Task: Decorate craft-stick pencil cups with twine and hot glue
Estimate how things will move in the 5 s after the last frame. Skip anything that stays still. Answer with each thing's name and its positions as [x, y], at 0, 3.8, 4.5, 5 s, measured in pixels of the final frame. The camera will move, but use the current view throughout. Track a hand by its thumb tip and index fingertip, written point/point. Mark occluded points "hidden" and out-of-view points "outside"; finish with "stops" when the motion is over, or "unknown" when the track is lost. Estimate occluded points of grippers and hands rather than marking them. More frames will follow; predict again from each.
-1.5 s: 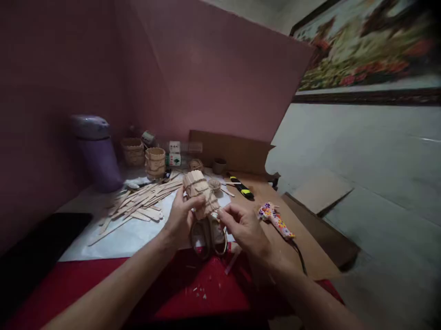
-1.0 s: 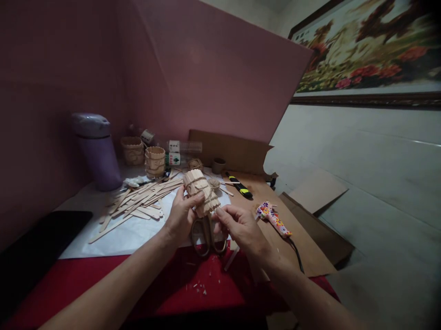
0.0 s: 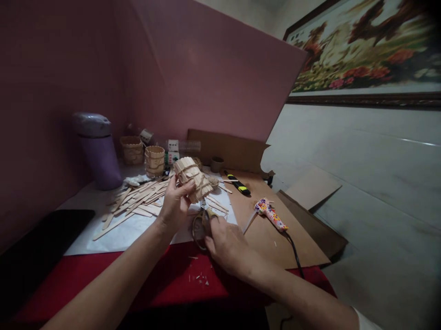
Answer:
twine-wrapped craft-stick cup: [192, 179] [216, 192] [215, 190] [219, 190]
large brass-handled scissors: [203, 222] hidden [250, 248] [245, 247]
left hand: [198, 181]/[188, 170] [210, 193]/[214, 181] [210, 192]/[213, 179] [210, 192]/[217, 181]

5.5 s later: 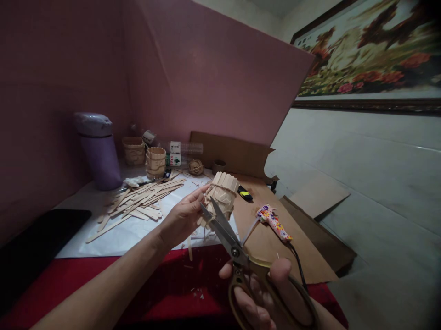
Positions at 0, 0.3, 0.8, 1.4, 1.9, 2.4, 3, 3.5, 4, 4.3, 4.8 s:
twine-wrapped craft-stick cup: [220, 199] [221, 200] [213, 195] [184, 176] [192, 178] [206, 190] [211, 196] [213, 201] [213, 200] [213, 202] [211, 197]
large brass-handled scissors: [240, 258] [239, 258] [235, 255] [232, 241] [195, 225] [196, 234] stops
left hand: [210, 200]/[218, 187] [211, 200]/[217, 188] [208, 193]/[209, 184] [180, 173]/[179, 167] [185, 174]/[186, 167] [200, 183]/[204, 175] [208, 192]/[209, 180] [211, 195]/[210, 185] [211, 193]/[212, 183] [211, 196]/[211, 186] [204, 192]/[208, 184]
right hand: [280, 258]/[221, 278] [277, 264]/[221, 275] [255, 263]/[215, 261] [241, 252]/[234, 248] [195, 231]/[198, 230] [218, 203]/[216, 205] [214, 209]/[213, 213] [214, 211]/[216, 217] [218, 210]/[219, 213] [214, 213]/[218, 219] [228, 212]/[219, 204]

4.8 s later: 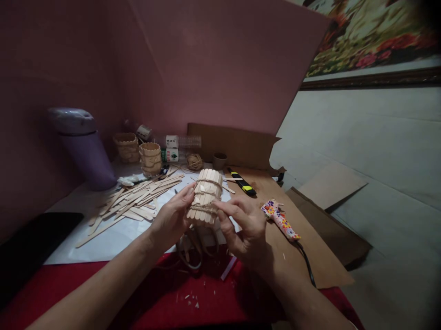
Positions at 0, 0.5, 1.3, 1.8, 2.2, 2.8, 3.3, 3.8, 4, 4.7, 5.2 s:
left hand: [198, 191]/[204, 181] [203, 192]/[206, 181] [204, 208]/[204, 182] [207, 207]/[206, 180] [200, 204]/[204, 183] [208, 204]/[206, 181] [202, 198]/[213, 184] [199, 194]/[216, 187] [201, 198]/[211, 190] [210, 204]/[215, 187] [208, 202]/[213, 188]
right hand: [223, 214]/[213, 205] [218, 219]/[208, 207] [215, 218]/[208, 203] [214, 220]/[205, 208] [231, 212]/[219, 197] [219, 216]/[209, 203] [247, 200]/[239, 187] [242, 201]/[233, 192] [231, 205]/[223, 195] [217, 212]/[209, 201] [252, 190]/[241, 183]

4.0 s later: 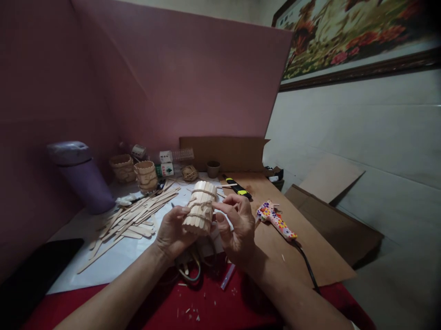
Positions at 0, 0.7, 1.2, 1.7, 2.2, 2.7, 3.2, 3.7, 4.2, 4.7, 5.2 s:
twine-wrapped craft-stick cup: [201, 207] [203, 210] [200, 209] [200, 207] [202, 210] [203, 212] [205, 214] stops
floral hot glue gun: [274, 217] [274, 217] [274, 217] [274, 217] [274, 216] [278, 211] [240, 229] [235, 222] stops
left hand: [192, 210]/[203, 201] [202, 215]/[207, 197] [200, 213]/[205, 198] [201, 211]/[205, 196] [202, 212]/[207, 195] [204, 214]/[209, 198] [206, 216]/[211, 201] stops
right hand: [220, 214]/[213, 204] [209, 222]/[201, 212] [239, 196]/[229, 191] [255, 188]/[255, 194] [269, 220]/[269, 212] [275, 221]/[273, 222] [234, 239]/[244, 263] [228, 229]/[240, 254] [227, 230]/[239, 253] stops

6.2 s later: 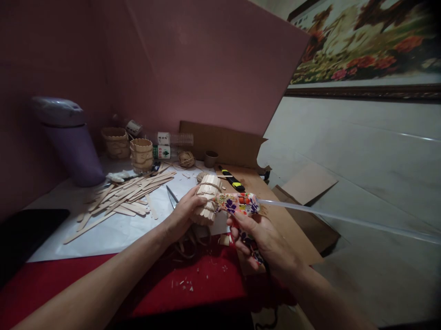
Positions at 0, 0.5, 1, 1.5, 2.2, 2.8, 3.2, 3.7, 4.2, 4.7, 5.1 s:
floral hot glue gun: [240, 207] [270, 192] [259, 207] [263, 210] stops
left hand: [210, 199]/[212, 189] [208, 196]/[212, 188] [206, 192]/[209, 185] [212, 198]/[215, 186] [212, 196]/[215, 186] [211, 196]/[215, 186] [209, 191]/[215, 187] [206, 186]/[216, 186] [205, 185]/[215, 186] [210, 191]/[214, 184] [209, 193]/[207, 179]
right hand: [232, 208]/[229, 224] [260, 194]/[252, 201] [258, 208]/[258, 204] [221, 202]/[214, 198] [223, 207]/[213, 198] [222, 208]/[211, 194] [221, 212]/[209, 201] [224, 209]/[212, 198] [229, 206]/[216, 198] [222, 206]/[216, 206] [221, 208]/[219, 210]

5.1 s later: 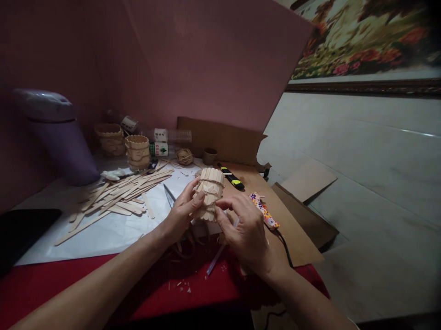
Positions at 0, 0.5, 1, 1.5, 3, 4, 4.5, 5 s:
twine-wrapped craft-stick cup: [209, 194] [209, 194] [211, 197] [210, 199] [208, 200] [206, 199] [206, 200] [206, 204]
left hand: [207, 191]/[205, 177] [208, 196]/[204, 174] [212, 195]/[209, 181] [211, 194]/[215, 187] [206, 192]/[214, 189] [203, 189]/[210, 191] stops
right hand: [219, 207]/[217, 209] [221, 208]/[219, 212] [227, 205]/[223, 207] [261, 191]/[255, 190] [245, 201]/[242, 182] [226, 220]/[222, 201] [226, 223]/[219, 204] [231, 226]/[224, 207]

